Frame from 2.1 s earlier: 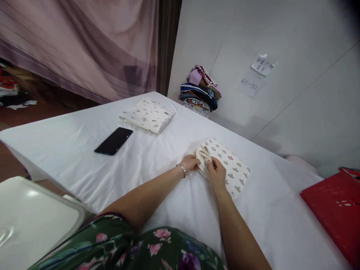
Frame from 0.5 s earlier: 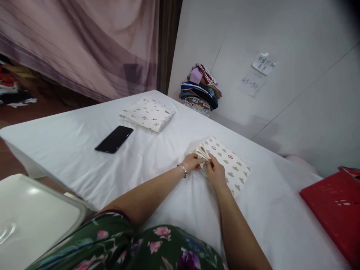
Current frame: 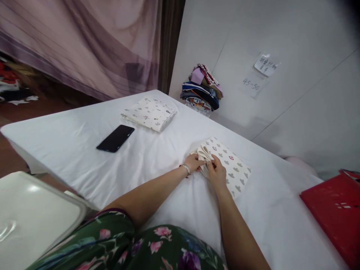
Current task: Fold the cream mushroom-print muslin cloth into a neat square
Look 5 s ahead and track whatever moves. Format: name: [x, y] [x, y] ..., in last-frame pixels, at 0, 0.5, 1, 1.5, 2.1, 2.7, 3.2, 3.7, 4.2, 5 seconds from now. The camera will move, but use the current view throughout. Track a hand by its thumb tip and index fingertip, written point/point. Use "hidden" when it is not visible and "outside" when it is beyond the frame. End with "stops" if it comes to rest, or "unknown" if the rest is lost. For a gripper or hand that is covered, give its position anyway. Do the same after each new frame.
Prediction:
left hand: [206, 162]/[203, 162] [204, 164]/[204, 161] [203, 162]/[204, 160] [202, 160]/[201, 160] [203, 164]/[203, 161] [202, 162]/[203, 158] [200, 158]/[200, 155] [203, 155]/[199, 149] [200, 155]/[196, 148] [197, 153]/[193, 143]
right hand: [211, 163]/[211, 155] [211, 163]/[211, 156] [207, 165]/[205, 158] [201, 168]/[203, 157] [204, 166]/[206, 157] [209, 164]/[208, 156] [207, 165]/[206, 157] [205, 166]/[205, 156] [202, 172]/[201, 161] [217, 193]/[217, 180]

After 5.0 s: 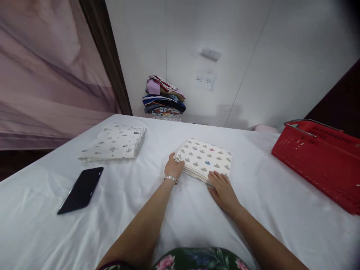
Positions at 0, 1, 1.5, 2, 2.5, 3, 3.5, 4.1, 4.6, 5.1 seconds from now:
left hand: [181, 161]/[173, 153] [194, 159]/[190, 152] [195, 161]/[191, 153] unknown
right hand: [212, 188]/[207, 176] [214, 162]/[214, 153] [214, 160]/[216, 154] [226, 159]/[232, 155] [224, 157]/[230, 149] [206, 151]/[206, 141] [191, 160]/[193, 152] [191, 161]/[191, 154] [185, 163]/[188, 154] [188, 164]/[188, 154]

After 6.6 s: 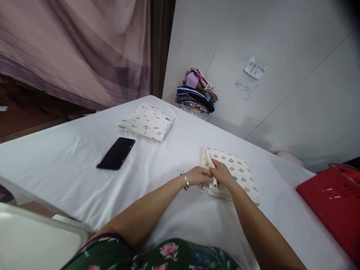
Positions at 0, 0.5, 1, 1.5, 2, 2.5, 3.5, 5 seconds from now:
left hand: [210, 179]/[211, 180] [206, 167]/[203, 168] [207, 170]/[206, 170] [210, 172]/[210, 174] [209, 172]/[211, 173] [208, 160]/[207, 160] [208, 154]/[208, 153] [205, 152]/[205, 151]
right hand: [212, 169]/[208, 163] [212, 170]/[208, 162] [212, 169]/[208, 161] [212, 165]/[210, 161] [215, 166]/[212, 166] [218, 167]/[214, 167] [216, 167]/[211, 165] [232, 162]/[235, 158]

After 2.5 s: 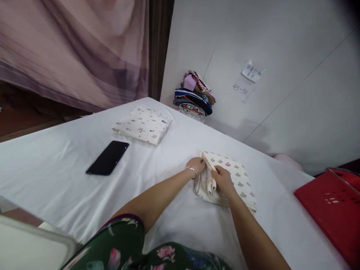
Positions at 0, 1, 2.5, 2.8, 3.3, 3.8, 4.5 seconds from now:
left hand: [204, 165]/[204, 164] [204, 158]/[205, 157] [202, 156]/[202, 155] [202, 155]/[203, 155] [199, 152]/[200, 152] [199, 153]/[200, 154] [198, 155]/[199, 157]
right hand: [214, 172]/[211, 172] [212, 173]/[208, 170] [230, 166]/[233, 162] [230, 166]/[232, 162] [229, 166]/[232, 162] [216, 160]/[218, 154] [201, 166]/[201, 159]

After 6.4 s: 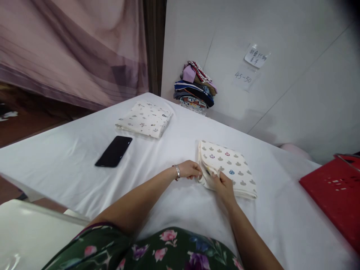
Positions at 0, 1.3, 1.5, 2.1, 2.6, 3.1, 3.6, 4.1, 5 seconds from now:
left hand: [202, 175]/[201, 176] [206, 171]/[208, 169] [206, 171]/[208, 171] [210, 180]/[210, 179] [211, 181]/[212, 182] [213, 177]/[210, 182] [211, 173]/[208, 178] [209, 165]/[208, 156] [217, 169]/[214, 158]
right hand: [214, 174]/[211, 170] [213, 181]/[206, 173] [213, 156]/[210, 149] [195, 150]/[198, 142] [227, 162]/[229, 155] [243, 169]/[245, 163] [251, 173]/[248, 172] [252, 178]/[250, 173] [257, 185]/[255, 180]

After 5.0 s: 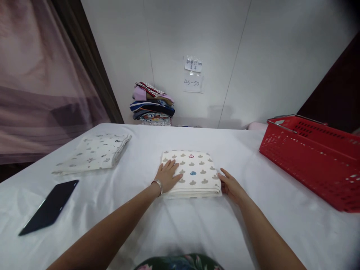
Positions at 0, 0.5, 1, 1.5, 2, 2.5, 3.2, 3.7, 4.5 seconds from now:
left hand: [181, 175]/[179, 164] [186, 179]/[183, 168] [186, 180]/[183, 168] unknown
right hand: [218, 174]/[221, 169] [219, 164]/[212, 170] [210, 154]/[211, 152] [209, 155]/[212, 149] [195, 167]/[197, 158] [189, 181]/[191, 169] [190, 181]/[191, 170] [182, 162]/[185, 154] [168, 168]/[171, 159]

